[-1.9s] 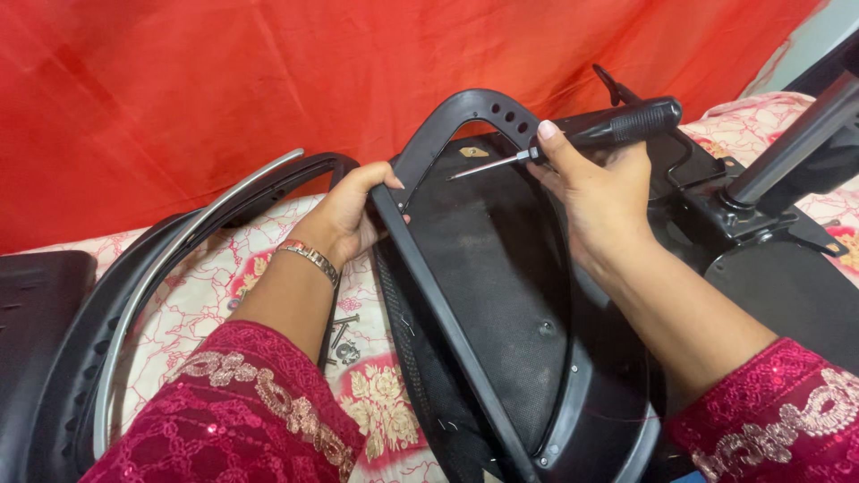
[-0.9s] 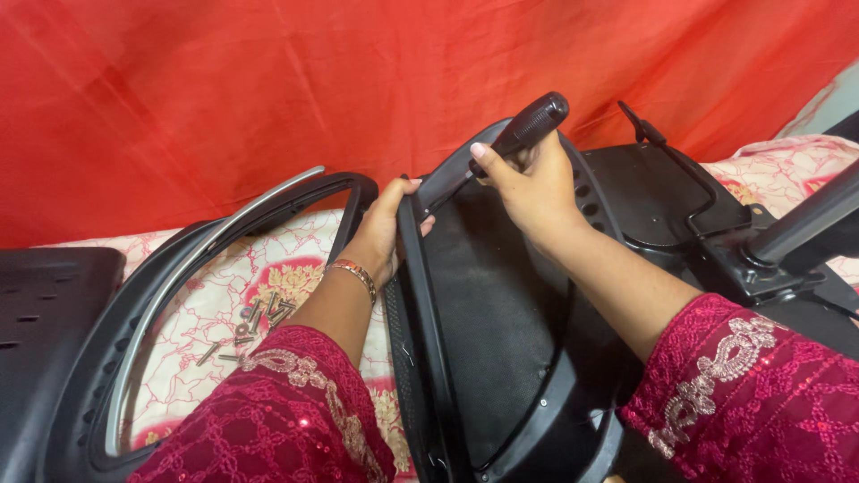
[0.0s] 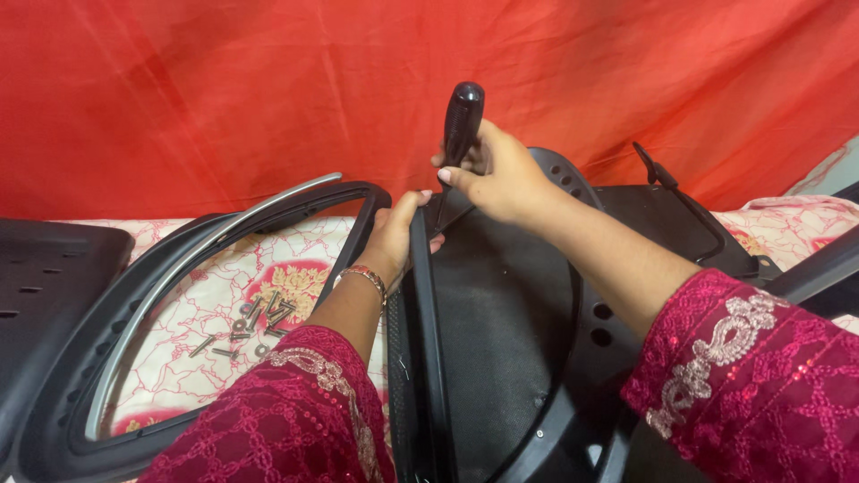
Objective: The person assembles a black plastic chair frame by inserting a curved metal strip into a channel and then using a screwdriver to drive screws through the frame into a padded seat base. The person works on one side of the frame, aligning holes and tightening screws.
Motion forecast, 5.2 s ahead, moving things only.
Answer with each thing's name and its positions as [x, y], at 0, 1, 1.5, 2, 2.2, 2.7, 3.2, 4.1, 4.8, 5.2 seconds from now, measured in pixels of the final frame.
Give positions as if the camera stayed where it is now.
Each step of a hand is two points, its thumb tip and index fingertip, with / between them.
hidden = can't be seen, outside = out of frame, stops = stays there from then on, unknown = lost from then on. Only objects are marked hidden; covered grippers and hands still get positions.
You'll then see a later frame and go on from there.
left hand: [424, 190]/[436, 210] [396, 198]/[406, 216] [399, 204]/[422, 217] stops
right hand: [440, 174]/[443, 146] [430, 169]/[435, 136] [434, 175]/[449, 133] [430, 185]/[431, 153] [425, 181]/[436, 162] [432, 183]/[452, 164] [430, 187]/[449, 160] [428, 190]/[444, 171] [420, 177]/[418, 150] [437, 169]/[436, 136]

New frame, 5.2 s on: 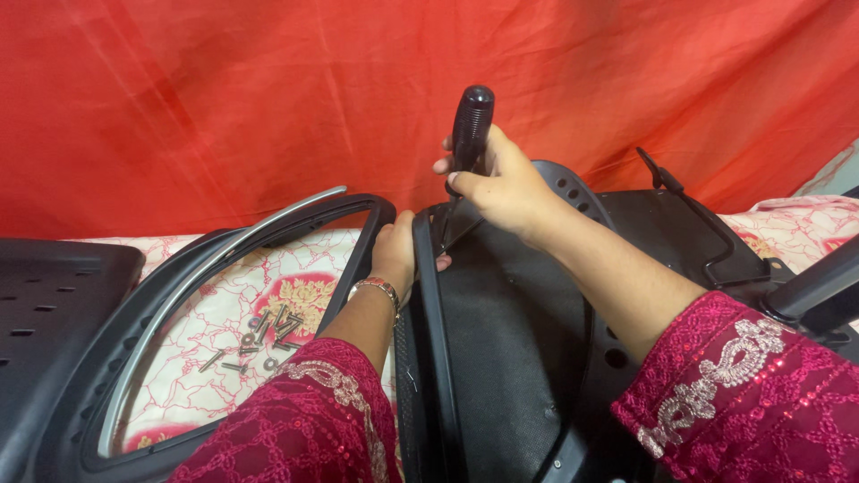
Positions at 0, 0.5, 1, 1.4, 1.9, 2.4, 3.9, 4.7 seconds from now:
black-handled screwdriver: [464, 156] [463, 162] [533, 157] [588, 185] [570, 207] [575, 242] [696, 222] [628, 235]
black plastic armrest frame: [436, 349] [439, 348] [435, 345] [437, 353] [437, 353] [437, 353] [415, 304] [407, 279]
left hand: [411, 213]/[436, 224] [410, 212]/[427, 226] [407, 211]/[425, 228] [412, 204]/[409, 203] [403, 271]/[397, 274] [350, 386]/[359, 370] [444, 256]/[440, 261] [418, 316]/[399, 334]
right hand: [447, 177]/[446, 144] [441, 187]/[451, 150] [513, 155]/[528, 130] [578, 170]/[583, 166] [561, 191]/[561, 190] [569, 228]/[578, 229] [671, 206]/[689, 212] [605, 224]/[624, 226]

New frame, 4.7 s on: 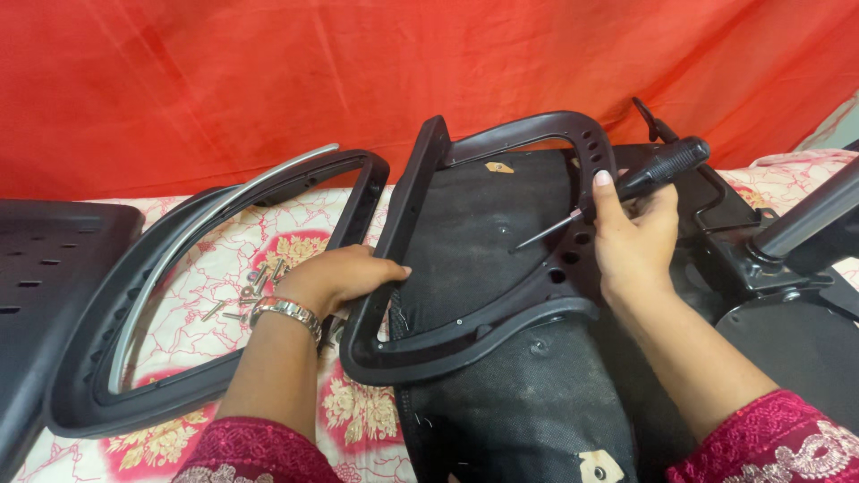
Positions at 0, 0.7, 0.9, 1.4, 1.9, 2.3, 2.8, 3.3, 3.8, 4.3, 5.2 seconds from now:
black-handled screwdriver: [624, 188] [608, 191] [610, 187] [590, 191] [597, 204] [616, 187] [522, 150] [501, 143] [466, 153] [424, 149] [429, 136]
black plastic armrest frame: [397, 235] [395, 212] [397, 203] [390, 199] [409, 159] [438, 131] [452, 119] [450, 120] [441, 124] [452, 118] [449, 119]
left hand: [408, 272]/[390, 290] [323, 233]/[374, 240] [318, 231]/[374, 250] [423, 278]/[388, 259] [419, 284]/[394, 260] [405, 239]/[406, 229] [403, 215]/[403, 203] [404, 218]/[402, 201] [400, 220]/[396, 199] stops
right hand: [601, 177]/[621, 178] [581, 183]/[614, 176] [585, 177]/[618, 170] [568, 179]/[597, 173] [574, 190]/[610, 177] [594, 171]/[620, 167] [492, 152]/[519, 131] [465, 155]/[495, 131] [427, 176]/[463, 141] [411, 182]/[410, 137] [414, 174]/[427, 145]

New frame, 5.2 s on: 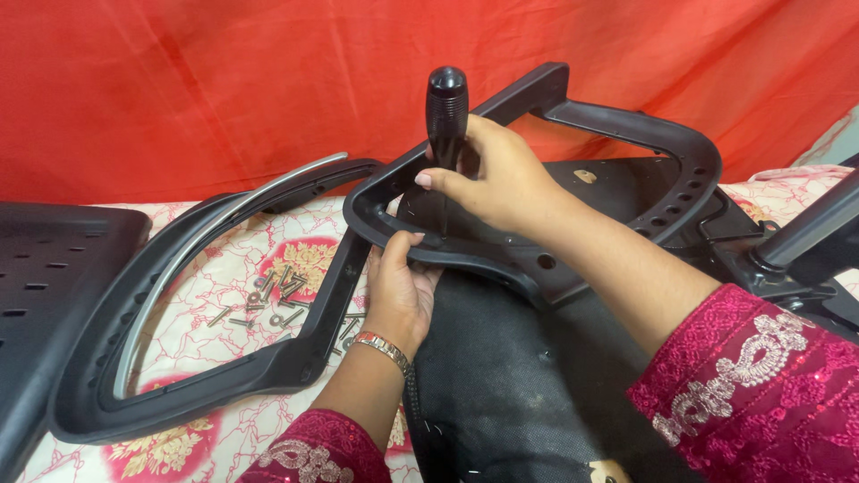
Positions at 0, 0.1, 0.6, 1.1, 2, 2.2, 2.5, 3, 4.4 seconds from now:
black-handled screwdriver: [446, 148] [448, 145] [443, 142] [454, 138] [448, 150] [441, 145] [445, 154] [452, 149] [478, 150]
right hand: [430, 184]/[443, 156] [432, 181]/[442, 138] [430, 182]/[440, 152] [441, 176]/[443, 132] [433, 192]/[439, 161] [434, 184]/[423, 141] [431, 197]/[432, 157] [437, 188]/[439, 144] [460, 187]/[457, 145]

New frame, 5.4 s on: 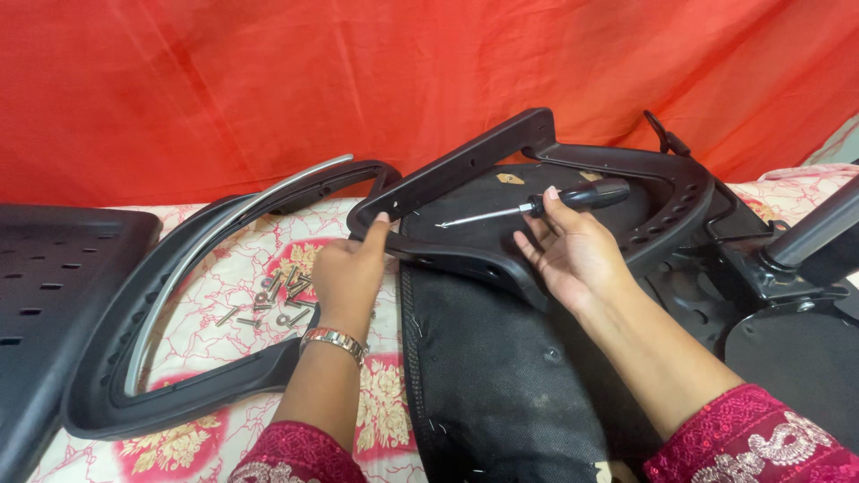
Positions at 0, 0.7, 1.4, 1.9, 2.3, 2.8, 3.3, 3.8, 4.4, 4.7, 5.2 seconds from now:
black-handled screwdriver: [542, 205] [539, 213] [537, 216] [538, 217] [536, 219] [566, 220] [568, 197] [454, 158] [401, 160] [405, 147] [373, 167]
black plastic armrest frame: [456, 166] [455, 163] [455, 163] [455, 163] [450, 162] [450, 189] [460, 181] [440, 184] stops
left hand: [388, 223]/[373, 264] [440, 238]/[440, 228] [358, 332]/[361, 331] [351, 275]/[345, 275] [366, 220]/[370, 233] [386, 260]/[385, 258] [382, 216]/[403, 231] [367, 227]/[393, 231] [368, 236]/[385, 242] stops
right hand: [550, 192]/[548, 196] [547, 197]/[544, 202] [548, 202]/[542, 207] [547, 203]/[542, 205] [544, 206]/[542, 210] [574, 209]/[571, 211] [567, 192]/[566, 192] [432, 177]/[446, 149] [388, 191]/[405, 155] [383, 174]/[398, 135] [354, 197]/[384, 160]

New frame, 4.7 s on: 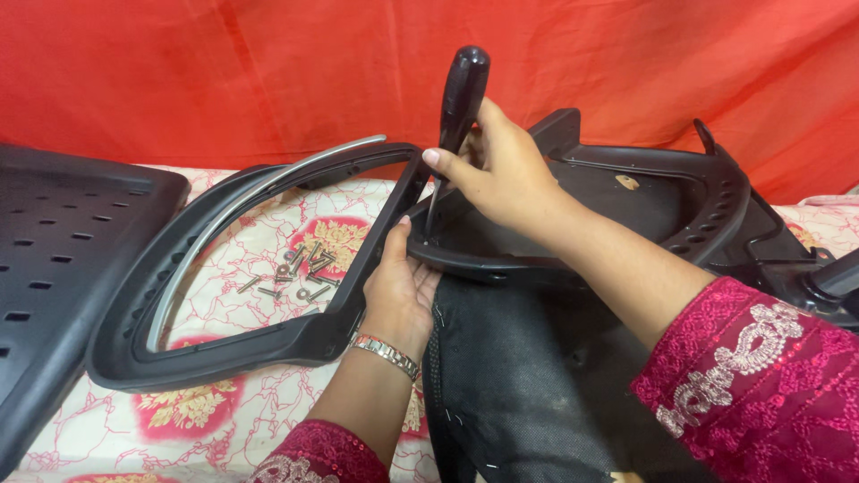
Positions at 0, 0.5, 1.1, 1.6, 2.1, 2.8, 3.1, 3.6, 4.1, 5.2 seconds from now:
black-handled screwdriver: [454, 131] [420, 148] [406, 152] [407, 150] [425, 138] [425, 141] [421, 145] [414, 149] [414, 143] [396, 144]
right hand: [429, 156]/[447, 119] [398, 177]/[432, 142] [392, 190]/[409, 143] [393, 187]/[415, 137] [401, 170]/[430, 137] [404, 169]/[430, 134] [400, 177]/[418, 133] [390, 174]/[395, 148] [395, 169]/[396, 146] [382, 177]/[380, 157]

